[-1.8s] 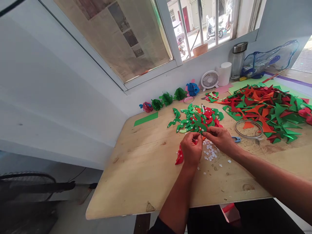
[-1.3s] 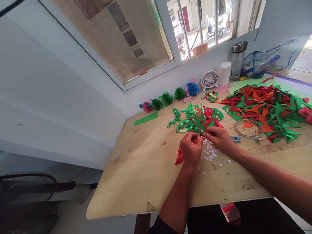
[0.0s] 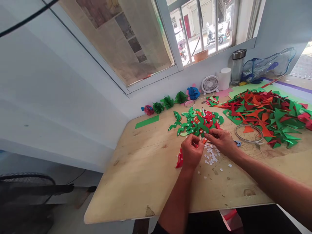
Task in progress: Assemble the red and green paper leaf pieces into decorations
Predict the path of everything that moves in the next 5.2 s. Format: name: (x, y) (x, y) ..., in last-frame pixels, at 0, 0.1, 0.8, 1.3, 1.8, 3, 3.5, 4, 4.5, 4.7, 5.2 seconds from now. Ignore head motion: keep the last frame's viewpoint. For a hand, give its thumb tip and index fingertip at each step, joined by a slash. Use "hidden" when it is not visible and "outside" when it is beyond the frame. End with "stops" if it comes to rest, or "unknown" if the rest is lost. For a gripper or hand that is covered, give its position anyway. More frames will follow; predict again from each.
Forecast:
green paper leaf assembly: (202, 130) (203, 129) (202, 128) (199, 129) (192, 132) (204, 132) (206, 131) (206, 131) (202, 138) (202, 138) (205, 132)
green paper leaf with white dots: hidden hidden hidden hidden hidden hidden (178, 128) (175, 130) (192, 139) (195, 136) (195, 131)
left hand: (200, 142)/(200, 144) (199, 142)/(201, 142) (198, 136)/(198, 135) (194, 133)/(193, 130) (192, 132)/(191, 133) (191, 133)/(193, 131) (182, 131)/(182, 128) (177, 133)/(175, 134) (192, 141)/(194, 139) (194, 139)/(193, 135) (193, 133)/(191, 134)
right hand: (204, 135)/(214, 141) (204, 135)/(214, 141) (204, 135)/(212, 142) (202, 139)/(210, 145) (201, 144)/(201, 147) (206, 136)/(207, 138) (207, 132)/(209, 135) (207, 131)/(209, 135) (204, 137)/(204, 141) (203, 141)/(205, 144) (206, 133)/(207, 136)

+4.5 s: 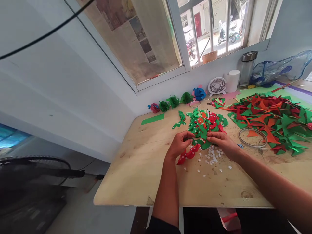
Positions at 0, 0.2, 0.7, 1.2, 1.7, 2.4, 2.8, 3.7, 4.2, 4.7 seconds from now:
green paper leaf with white dots: (194, 138) (198, 136) (198, 132) (196, 132) (199, 135) (199, 136) (201, 134) (202, 132) (204, 130) (204, 129)
left hand: (194, 141)/(196, 138) (196, 139)/(196, 135) (196, 133)/(194, 134) (192, 133)/(190, 135) (201, 140)/(199, 143) (202, 139)/(198, 141) (202, 139)/(199, 136) (203, 137)/(202, 136) stops

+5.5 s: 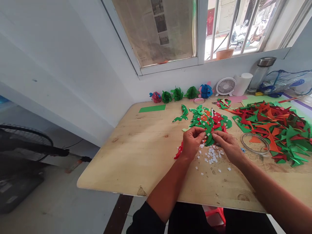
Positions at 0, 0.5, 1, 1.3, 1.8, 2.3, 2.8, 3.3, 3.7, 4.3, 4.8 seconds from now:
green paper leaf with white dots: (209, 129) (209, 131) (209, 129) (207, 130) (204, 133) (202, 136) (203, 133) (205, 134) (205, 135) (205, 134) hidden
left hand: (207, 133)/(205, 133) (208, 134)/(207, 133) (208, 133)/(205, 130) (212, 133)/(209, 133) (209, 132)/(206, 135) (203, 127)/(204, 135) (196, 124)/(202, 132) (205, 135)/(205, 129) (205, 134)/(202, 131) (202, 132)/(201, 128) (207, 135)/(203, 137)
right hand: (212, 135)/(210, 141) (208, 136)/(210, 140) (210, 136)/(210, 139) (207, 139)/(208, 145) (206, 142)/(207, 147) (205, 142)/(208, 149) (206, 141)/(206, 147) (209, 142)/(208, 144) (209, 142)/(207, 144) (209, 142)/(208, 143) (209, 137)/(208, 142)

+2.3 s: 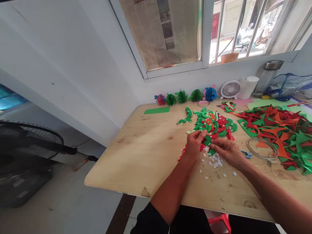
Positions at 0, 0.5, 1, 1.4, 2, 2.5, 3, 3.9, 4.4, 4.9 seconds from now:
left hand: (207, 130)/(208, 138) (200, 127)/(207, 135) (210, 138)/(209, 132) (210, 137)/(207, 134) (207, 135)/(206, 131) (212, 138)/(208, 140) (211, 136)/(208, 137) (211, 136)/(208, 135) (210, 136)/(207, 137) (213, 139)/(210, 140)
right hand: (209, 145)/(213, 153) (210, 144)/(211, 150) (214, 146)/(212, 147) (214, 145)/(212, 147) (214, 145)/(213, 146) (214, 140)/(213, 145) (214, 139)/(216, 145) (213, 140)/(214, 146) (213, 142)/(212, 144) (212, 142)/(216, 148)

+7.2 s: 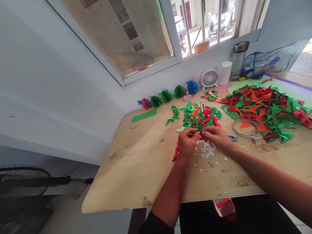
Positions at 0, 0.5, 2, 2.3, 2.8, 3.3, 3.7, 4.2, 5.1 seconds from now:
green paper leaf assembly: (200, 127) (199, 130) (201, 136) (202, 137) (200, 141) stops
right hand: (201, 134)/(202, 138) (201, 135)/(202, 139) (202, 130)/(202, 130) (203, 131)/(203, 132) (200, 135)/(202, 137) (201, 132)/(204, 137) (201, 133)/(205, 138) (202, 135)/(203, 138) (202, 135)/(206, 139)

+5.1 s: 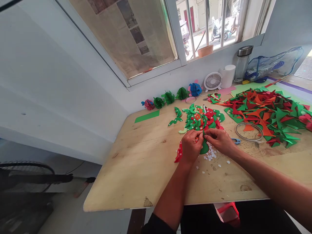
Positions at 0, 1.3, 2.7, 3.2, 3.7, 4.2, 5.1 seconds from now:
green paper leaf assembly: (204, 144) (205, 136) (204, 125) stops
right hand: (205, 137)/(208, 141) (206, 131)/(207, 132) (204, 134)/(205, 136) (205, 132)/(210, 135) (205, 132)/(210, 138) stops

